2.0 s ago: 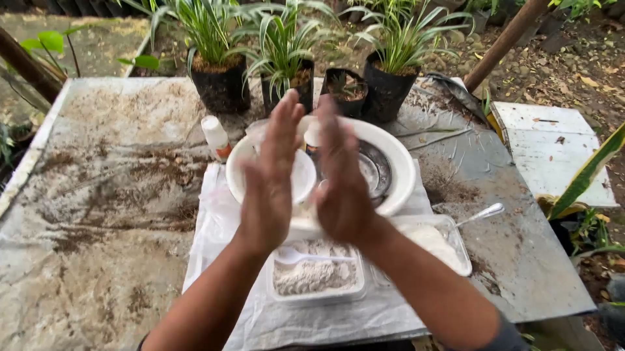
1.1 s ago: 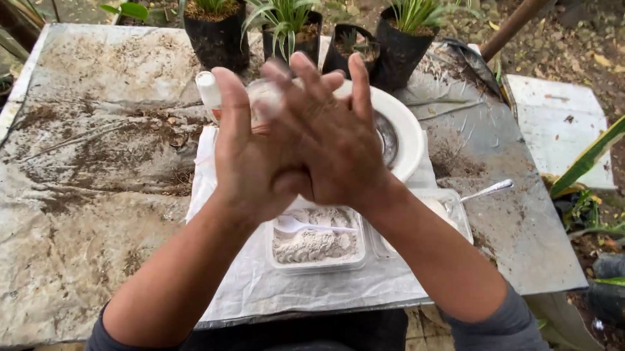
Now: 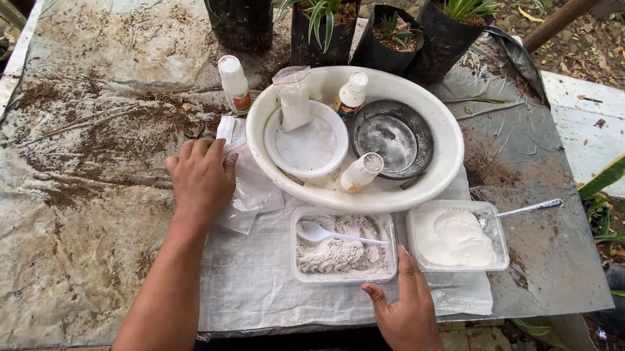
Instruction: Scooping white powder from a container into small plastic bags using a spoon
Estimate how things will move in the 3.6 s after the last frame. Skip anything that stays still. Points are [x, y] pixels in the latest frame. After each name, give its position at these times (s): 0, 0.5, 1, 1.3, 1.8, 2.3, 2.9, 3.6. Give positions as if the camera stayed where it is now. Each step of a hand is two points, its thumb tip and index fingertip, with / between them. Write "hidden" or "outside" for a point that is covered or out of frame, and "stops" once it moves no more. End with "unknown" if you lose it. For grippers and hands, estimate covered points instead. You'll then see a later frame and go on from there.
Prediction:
small clear zip bag: [239, 200] [239, 200] [239, 194] [218, 140] [597, 224] [528, 235] [453, 243] [498, 232]
left hand: [235, 157]/[222, 138] [211, 160]/[216, 154] [214, 155]/[216, 155] [170, 151]/[170, 139] [371, 185]/[376, 184] [431, 262]/[406, 181] [366, 248]/[377, 171] [372, 202]/[389, 167]
right hand: [366, 287]/[402, 247] [371, 298]/[405, 263] [415, 278]/[423, 233] [500, 248]/[495, 195] [401, 220]/[401, 187] [399, 210]/[389, 207] [406, 250]/[384, 240] [411, 238]/[420, 244]

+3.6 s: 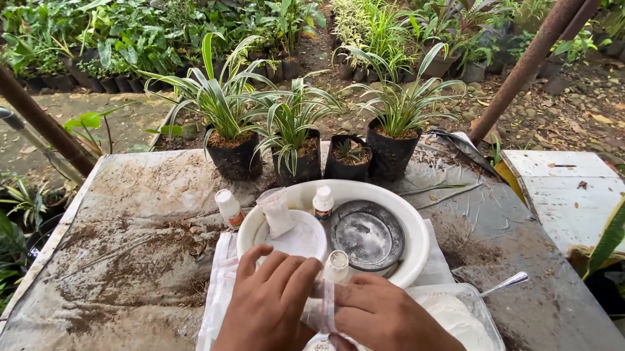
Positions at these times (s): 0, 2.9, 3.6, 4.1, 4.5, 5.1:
small clear zip bag: [318, 307] [341, 322] [350, 312] [323, 310] [313, 316] [313, 313]
left hand: [313, 297]/[318, 266] [337, 293]/[339, 291] [348, 292]/[346, 296] [320, 279]/[321, 278] [313, 283]/[317, 284] [310, 279]/[313, 283]

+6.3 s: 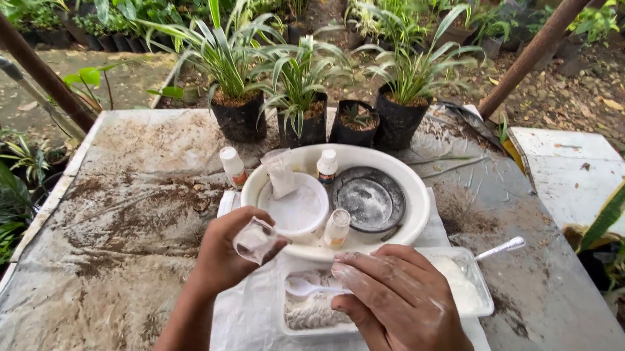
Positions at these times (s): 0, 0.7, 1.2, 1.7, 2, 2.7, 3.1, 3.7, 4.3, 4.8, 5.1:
small clear zip bag: [255, 241] [258, 267] [264, 271] [262, 263] [262, 264] [267, 273] stops
white plastic spoon: [320, 289] [320, 289] [322, 284] [303, 278] [312, 274] [320, 279] [312, 283] [322, 283] [321, 284] [332, 291] [318, 309]
left hand: [285, 244]/[270, 230] [278, 277]/[273, 260] [283, 286]/[283, 256] [282, 279]/[275, 249] [281, 275]/[274, 250] [284, 281]/[285, 264] [285, 282]/[286, 270] [287, 285]/[285, 270] [288, 288]/[291, 267] [289, 288]/[288, 272] [289, 287]/[284, 276]
right hand: [335, 301]/[339, 274] [370, 310]/[373, 295] [374, 305]/[371, 295] [312, 288]/[311, 280] [319, 283]/[316, 276] [353, 308]/[349, 306] [335, 305]/[331, 300] [344, 295]/[340, 291] [345, 311]/[333, 308] [363, 311]/[357, 310] [342, 325]/[337, 323]

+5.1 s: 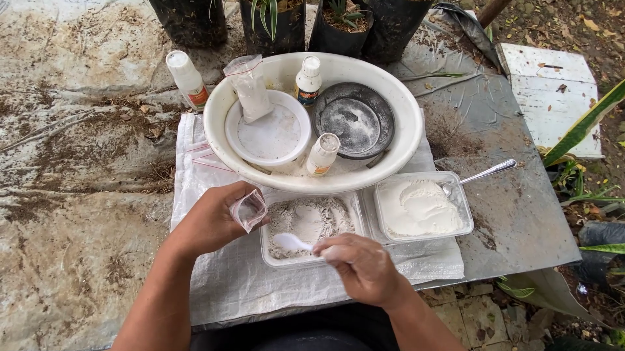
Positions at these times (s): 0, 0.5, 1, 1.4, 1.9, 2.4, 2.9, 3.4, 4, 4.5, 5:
small clear zip bag: [249, 211] [249, 210] [248, 210] [248, 210] [248, 211] [249, 211] [249, 211] [246, 211] [260, 221] [255, 216] [265, 214]
white plastic spoon: [309, 248] [300, 255] [306, 231] [338, 231] [352, 215] [324, 225] [331, 245] [351, 227] [350, 218] [354, 212] [351, 218]
left hand: [270, 222]/[264, 210] [270, 222]/[266, 209] [269, 222]/[264, 209] [268, 222]/[262, 209] [268, 223]/[263, 209] [268, 223]/[264, 208] [267, 222]/[262, 211] [267, 223]/[260, 212] [273, 231]/[271, 213] [269, 227]/[265, 199] [280, 228]/[277, 192]
right hand: [330, 257]/[325, 256] [321, 266]/[316, 266] [329, 243]/[321, 242] [365, 241]/[358, 238] [375, 229]/[369, 228] [337, 252]/[323, 248] [353, 260]/[350, 259] [372, 238]/[367, 235] [362, 227]/[360, 223] [376, 214]/[369, 215] [388, 224]/[392, 216]

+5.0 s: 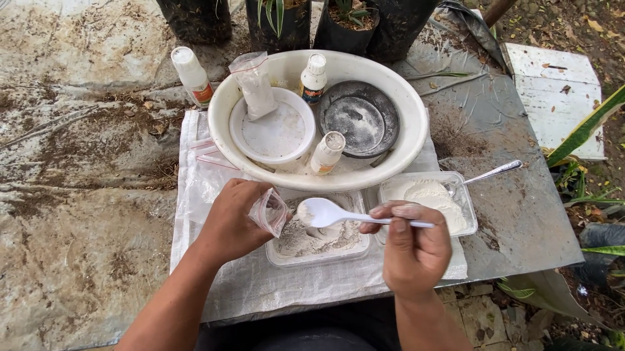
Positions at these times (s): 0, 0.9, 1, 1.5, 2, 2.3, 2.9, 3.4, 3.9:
white plastic spoon: [357, 216] [350, 218] [347, 219] [359, 212] [295, 226] [341, 223] [351, 218] [345, 216] [344, 220]
right hand: [395, 223]/[399, 215] [369, 227]/[367, 220] [362, 225]/[359, 221] [384, 216]/[382, 213] [321, 248]/[315, 248] [364, 234]/[363, 226] [364, 224]/[360, 223] [360, 220]/[357, 219] [374, 230]/[377, 223]

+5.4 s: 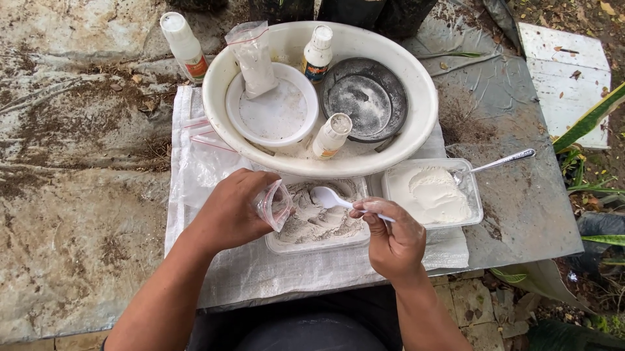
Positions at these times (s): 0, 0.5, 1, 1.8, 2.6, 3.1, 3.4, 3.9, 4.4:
small clear zip bag: [273, 205] [273, 204] [274, 204] [274, 205] [273, 204] [275, 205] [273, 205] [247, 188] [274, 205]
white plastic spoon: [350, 206] [359, 209] [354, 212] [353, 206] [353, 205] [355, 206] [295, 213] [342, 208] [349, 205]
left hand: [285, 221]/[282, 182] [287, 218]/[282, 190] [288, 219]/[283, 187] [285, 220]/[281, 182] [285, 221]/[281, 181] [286, 220]/[282, 185] [285, 221]/[282, 187] [276, 198]/[264, 176] [287, 218]/[283, 182]
right hand: [364, 212]/[361, 210] [394, 220]/[398, 213] [381, 231]/[379, 224] [371, 213]/[367, 211] [367, 212]/[365, 209] [388, 214]/[391, 206] [325, 239]/[319, 238] [362, 217]/[360, 208] [366, 212]/[362, 209]

